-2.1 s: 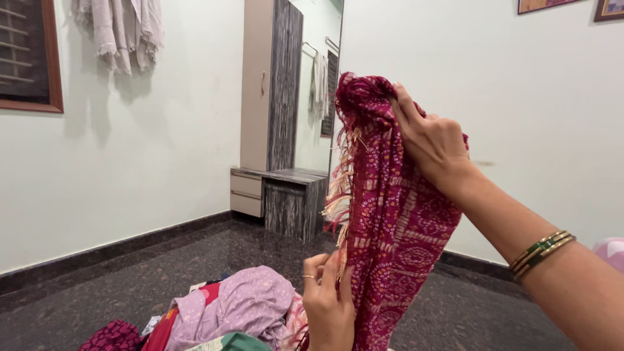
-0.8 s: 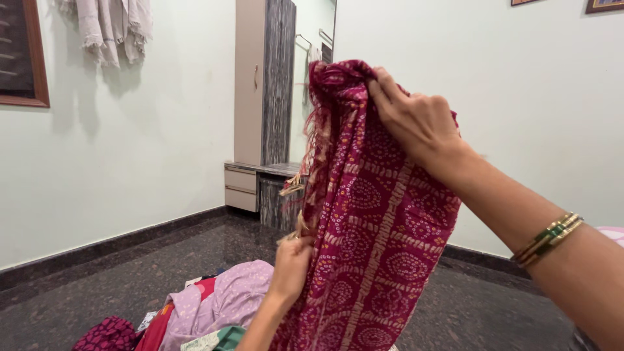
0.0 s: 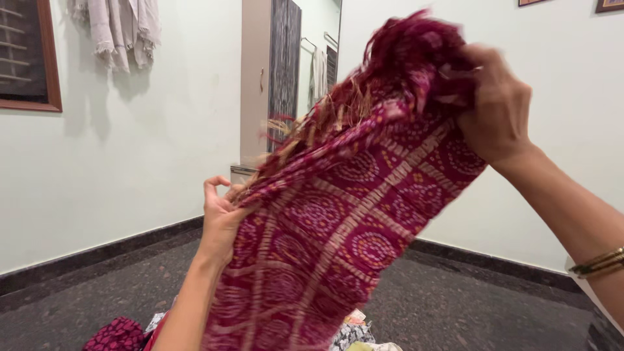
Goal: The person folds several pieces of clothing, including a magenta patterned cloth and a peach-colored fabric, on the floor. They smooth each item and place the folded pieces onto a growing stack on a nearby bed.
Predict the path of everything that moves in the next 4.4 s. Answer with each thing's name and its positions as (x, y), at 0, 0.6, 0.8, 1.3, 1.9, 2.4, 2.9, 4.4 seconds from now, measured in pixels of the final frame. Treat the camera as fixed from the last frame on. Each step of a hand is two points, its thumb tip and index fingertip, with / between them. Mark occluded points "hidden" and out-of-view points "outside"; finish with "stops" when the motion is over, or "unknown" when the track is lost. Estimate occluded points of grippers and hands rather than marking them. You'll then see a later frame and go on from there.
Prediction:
magenta patterned cloth with fringe: (346, 200) (346, 269) (322, 276) (327, 287) (335, 286) (354, 263) (368, 271) (355, 305)
left hand: (255, 197)/(238, 179) (280, 224)/(295, 222) (281, 204)/(303, 208) (279, 207)/(298, 219) (291, 194)/(302, 216) (279, 192)/(289, 189) (304, 197)/(315, 201) (324, 220)/(306, 210)
right hand: (449, 76)/(461, 54) (423, 137)/(428, 136) (404, 258)/(402, 252) (420, 258)/(394, 253) (405, 233)/(382, 247) (445, 203)/(432, 202) (442, 205)/(433, 207) (355, 221)/(348, 213)

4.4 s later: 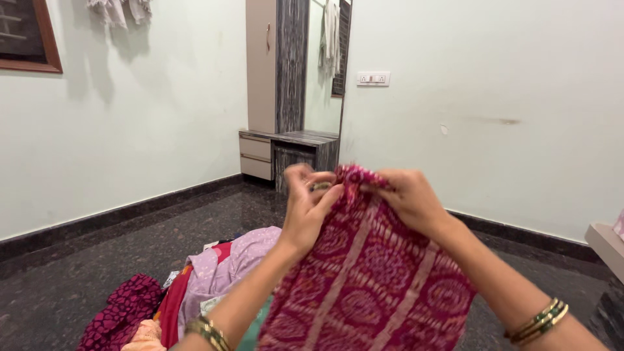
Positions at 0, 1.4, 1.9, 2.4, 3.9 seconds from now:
magenta patterned cloth with fringe: (366, 273) (452, 267) (430, 310) outside outside
left hand: (335, 187)/(315, 175) (377, 317)/(366, 260) (328, 298)/(328, 280) outside outside
right hand: (368, 187)/(360, 180) (465, 143)/(453, 156) (508, 213)/(501, 205) outside outside

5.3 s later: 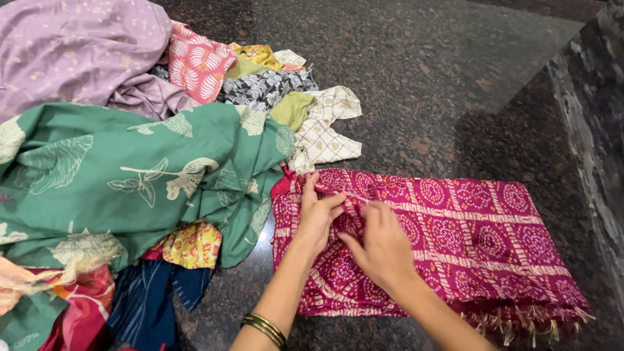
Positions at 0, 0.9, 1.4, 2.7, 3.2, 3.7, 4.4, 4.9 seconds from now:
magenta patterned cloth with fringe: (424, 246) (403, 244) (402, 246) (390, 248) (373, 253) (402, 268) (392, 265) (382, 261)
left hand: (344, 195)/(319, 168) (305, 227)/(277, 221) (336, 275)/(327, 229) (311, 262)/(269, 256) (286, 257)/(285, 232) (388, 270)/(362, 210) (400, 285)/(383, 240) (395, 268)/(384, 228)
right hand: (351, 236)/(368, 216) (363, 256)/(368, 238) (437, 244)/(432, 233) (414, 265)/(426, 235) (334, 258)/(344, 225) (364, 264)/(352, 259) (434, 270)/(477, 256) (400, 261)/(404, 233)

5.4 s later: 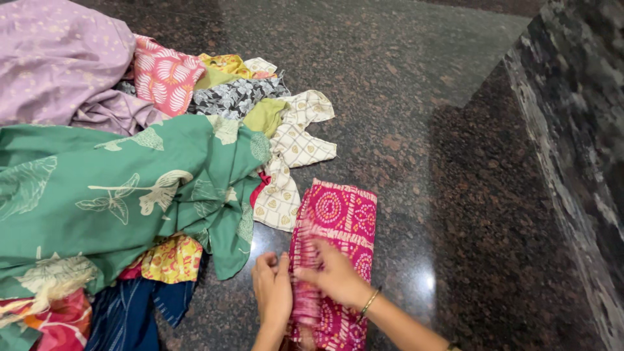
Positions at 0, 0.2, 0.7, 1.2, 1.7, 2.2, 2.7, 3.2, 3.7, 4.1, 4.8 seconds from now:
magenta patterned cloth with fringe: (336, 258) (334, 262) (350, 271) hidden hidden hidden hidden hidden hidden hidden hidden
left hand: (291, 257)/(279, 252) (290, 256)/(294, 262) (328, 275)/(327, 218) unknown
right hand: (302, 273)/(310, 246) (295, 275)/(315, 255) (390, 265)/(354, 241) unknown

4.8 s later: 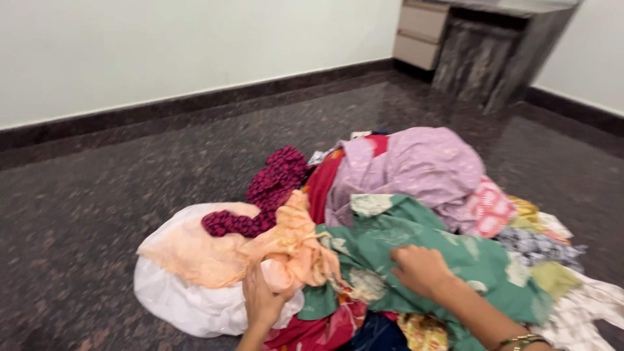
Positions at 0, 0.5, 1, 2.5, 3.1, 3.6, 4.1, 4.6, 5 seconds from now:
peach and white sheer fabric: (234, 263) (243, 261) (425, 215) outside hidden hidden hidden hidden hidden
magenta and black spotted cloth: (273, 185) (273, 185) (295, 201) (327, 218) stops
left hand: (291, 290)/(260, 259) (294, 263)/(297, 244) (294, 268)/(288, 249) (387, 222)/(405, 222) outside outside outside (576, 282)/(560, 268) outside
right hand: (395, 274)/(396, 264) (295, 284)/(294, 249) (540, 273)/(536, 243) (550, 274)/(537, 265) outside outside outside outside outside

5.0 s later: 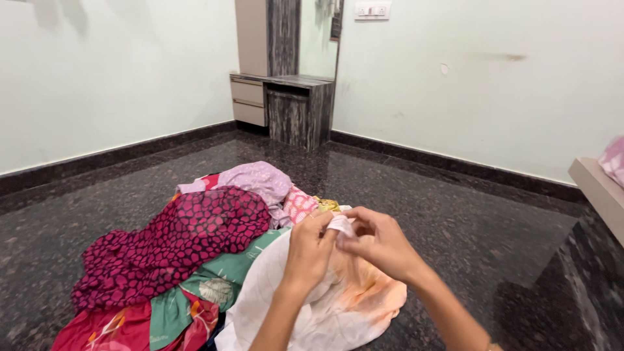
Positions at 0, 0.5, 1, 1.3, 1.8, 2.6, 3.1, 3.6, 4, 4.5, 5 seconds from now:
peach and white sheer fabric: (322, 292) (354, 248) (332, 263) (341, 271) (335, 283) (344, 275) (342, 276) (320, 279) (339, 264) (339, 271) (313, 282)
left hand: (331, 225)/(331, 223) (315, 189)/(313, 183) (319, 212)/(316, 210) (327, 223)/(324, 208) (370, 227)/(372, 226) (327, 230)/(327, 229) (344, 229)/(345, 232) (377, 236)/(381, 228) (302, 221)/(301, 204) (313, 224)/(318, 223) (368, 232)/(365, 233)
right hand: (347, 241)/(346, 219) (498, 205)/(483, 202) (462, 234)/(468, 232) (447, 231)/(442, 235) (418, 257)/(417, 253) (452, 222)/(442, 226) (451, 222)/(451, 215) (388, 237)/(381, 220) (492, 205)/(487, 198) (491, 242)/(480, 238) (379, 236)/(376, 219)

